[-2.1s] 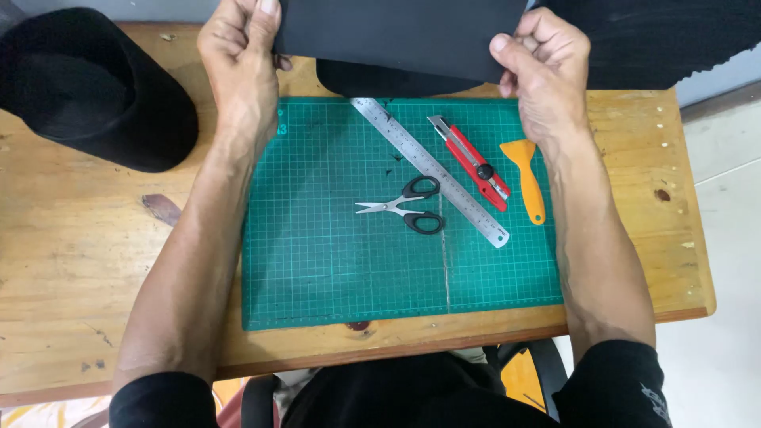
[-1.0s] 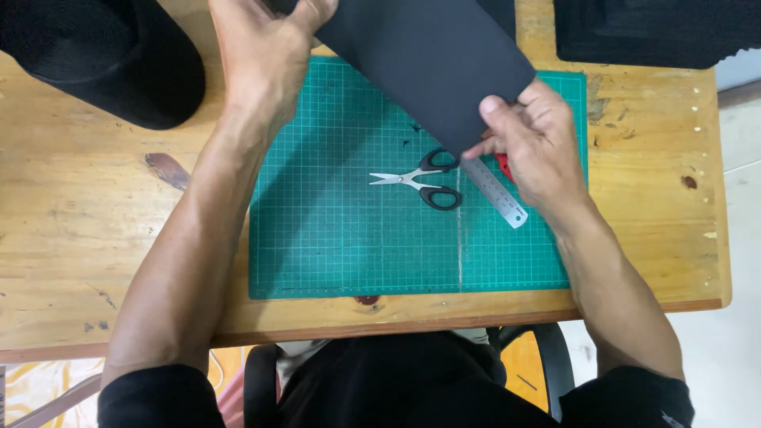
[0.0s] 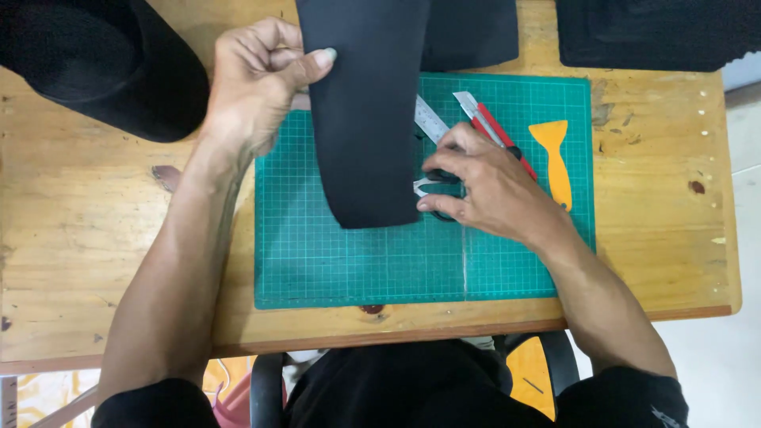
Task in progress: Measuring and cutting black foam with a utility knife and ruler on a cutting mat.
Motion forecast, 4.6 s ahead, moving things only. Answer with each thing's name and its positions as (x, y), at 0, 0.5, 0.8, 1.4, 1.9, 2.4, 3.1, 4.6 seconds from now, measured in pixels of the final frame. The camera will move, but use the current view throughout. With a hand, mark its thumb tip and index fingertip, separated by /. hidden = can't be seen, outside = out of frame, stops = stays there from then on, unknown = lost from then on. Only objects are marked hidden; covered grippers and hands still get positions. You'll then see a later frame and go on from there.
black foam strip: (365, 95) (414, 126) (422, 143) (437, 115) (412, 109) (403, 90) (387, 91) (368, 183)
black-handled scissors: (428, 187) (428, 187) (428, 187) (428, 187) (428, 187) (428, 187) (428, 187) (536, 141)
left hand: (332, 55)/(309, 63) (375, 76)/(336, 79) (380, 98)/(376, 85) (361, 147)/(359, 96) (334, 51)/(299, 17) (334, 48)/(300, 29) (334, 58)/outside (314, 164)/(312, 126)
right hand: (422, 209)/(428, 172) (453, 132)/(462, 145) (478, 119)/(484, 120) (526, 85)/(536, 80) (496, 113)/(506, 84) (469, 136)/(489, 100) (471, 144)/(465, 118) (528, 123)/(553, 117)

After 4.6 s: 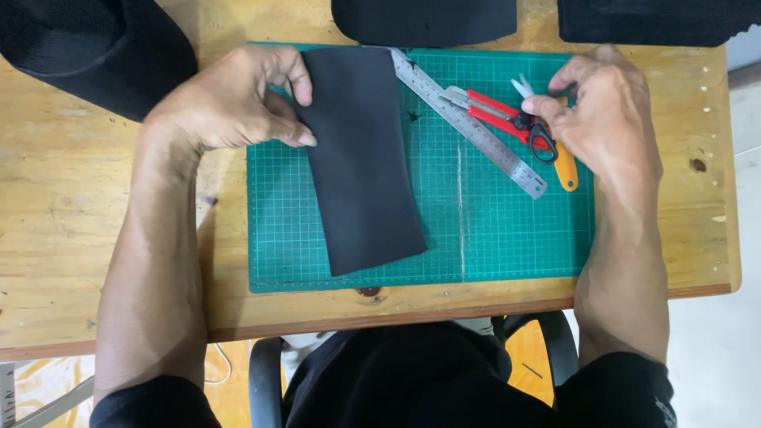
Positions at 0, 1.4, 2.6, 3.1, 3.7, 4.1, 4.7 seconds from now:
black foam strip: (361, 160) (327, 175) (386, 140) (386, 140) (386, 140) (384, 128) (372, 136)
steel ruler: (466, 124) (430, 100) (391, 68) (413, 113) (348, 185) (326, 203) (280, 237)
left hand: (307, 145)/(304, 104) (273, 157)/(273, 115) (323, 59)/(304, 28) (324, 25)/(315, 34) (391, 117)/(393, 91) (383, 152)/(379, 139) (358, 215)/(380, 201)
right hand: (526, 102)/(551, 95) (483, 140)/(484, 143) (466, 130)/(459, 132) (462, 167)/(440, 124) (407, 222)/(386, 182) (421, 224)/(400, 175) (431, 196)/(413, 180)

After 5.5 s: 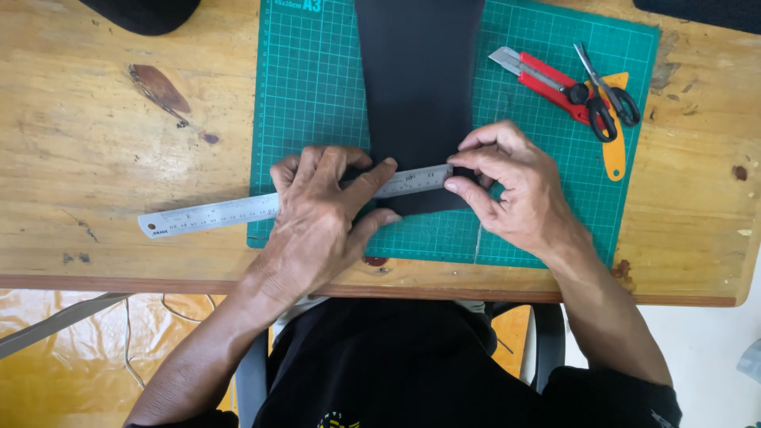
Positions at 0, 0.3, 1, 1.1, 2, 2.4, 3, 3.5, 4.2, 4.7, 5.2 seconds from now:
black foam strip: (419, 81) (423, 75) (419, 75) (419, 77) (417, 81) (417, 81) (417, 81) (417, 81) (412, 84) (501, 49) (480, 56)
left hand: (400, 218)/(393, 164) (387, 211)/(379, 162) (342, 195)/(365, 171) (346, 195)/(363, 168) (343, 199)/(369, 183) (346, 199)/(371, 183) (342, 201)/(371, 188) (342, 202)/(371, 188) (345, 199)/(374, 192) (389, 130)/(376, 107) (409, 37)/(413, 29)
right hand: (447, 181)/(450, 160) (445, 186)/(450, 168) (448, 213)/(447, 162) (445, 211)/(445, 162) (451, 195)/(451, 162) (463, 199)/(457, 163) (474, 195)/(478, 152) (460, 186)/(463, 151) (448, 75)/(474, 40) outside/(604, 8) (569, 15)/(550, 27)

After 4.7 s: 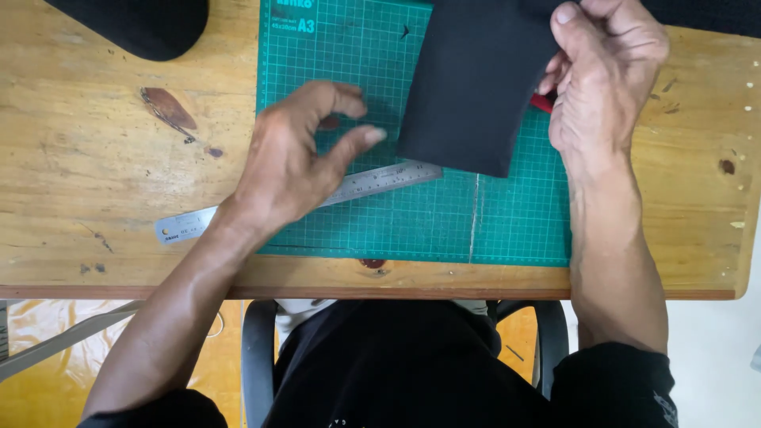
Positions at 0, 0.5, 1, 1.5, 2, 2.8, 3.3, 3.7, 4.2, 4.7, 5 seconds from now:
black foam strip: (478, 59) (456, 67) (433, 65) (446, 63) (440, 83) (415, 85) (414, 60) (423, 65) (422, 62) (409, 52) (407, 53)
left hand: (377, 137)/(364, 117) (391, 53)/(394, 46) (371, 43)/(381, 47) (369, 51)/(391, 40) (372, 55)/(372, 44) (373, 58)/(324, 49) (353, 43)/(358, 17) (363, 48)/(349, 4) (357, 42)/(346, 13) (343, 33)/(334, 8) (340, 31)/(328, 4)
right hand: (562, 8)/(569, 19) (533, 27)/(519, 38) (487, 56)/(494, 66) (498, 49)/(488, 40) (504, 39)/(483, 55) (469, 69)/(471, 56) (478, 64)/(476, 49) (478, 65)/(483, 46) (499, 42)/(474, 37) (489, 52)/(479, 36) (461, 81)/(480, 39)

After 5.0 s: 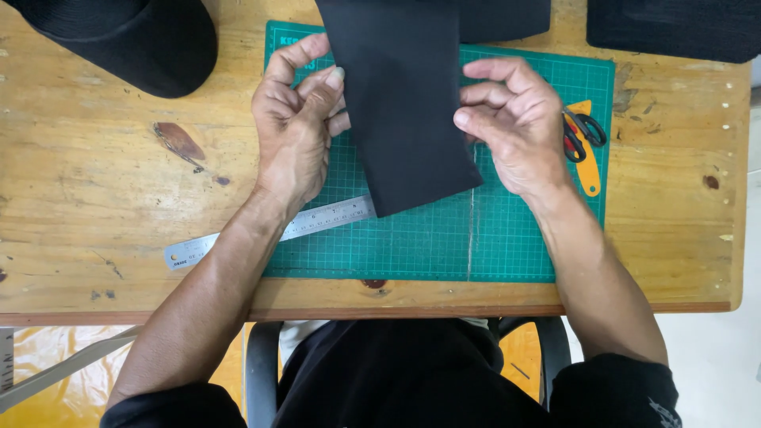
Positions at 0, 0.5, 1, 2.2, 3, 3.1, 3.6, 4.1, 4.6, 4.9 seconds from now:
black foam strip: (402, 89) (433, 112) (436, 81) (430, 91) (409, 104) (411, 108) stops
steel ruler: (303, 224) (303, 224) (303, 223) (312, 180) (311, 199) (312, 200) (316, 203) (318, 204) stops
left hand: (340, 72)/(329, 49) (365, 183)/(356, 166) (375, 231)/(365, 189) (376, 171)/(379, 173) (360, 178)/(384, 178) (364, 179)/(384, 176) (364, 181)/(389, 178) (368, 182)/(388, 182) (364, 185)/(388, 189) (368, 188)/(390, 191)
right hand: (452, 113)/(468, 75) (493, 97)/(478, 81) (467, 128)/(472, 58) (466, 152)/(462, 111) (447, 159)/(443, 131) (450, 159)/(444, 132) (454, 154)/(445, 133) stops

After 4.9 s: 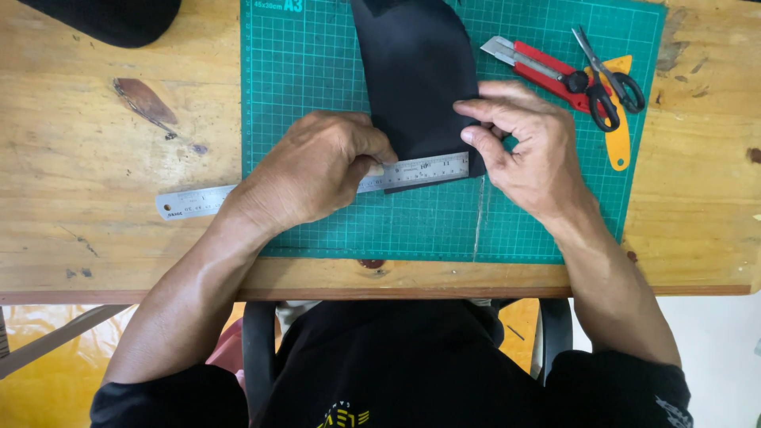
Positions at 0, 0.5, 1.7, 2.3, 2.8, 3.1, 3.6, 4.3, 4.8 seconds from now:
right hand: (466, 127)/(460, 105) (465, 128)/(460, 106) (463, 151)/(459, 107) (459, 159)/(462, 147) (460, 159)/(463, 148) (459, 159)/(461, 149) stops

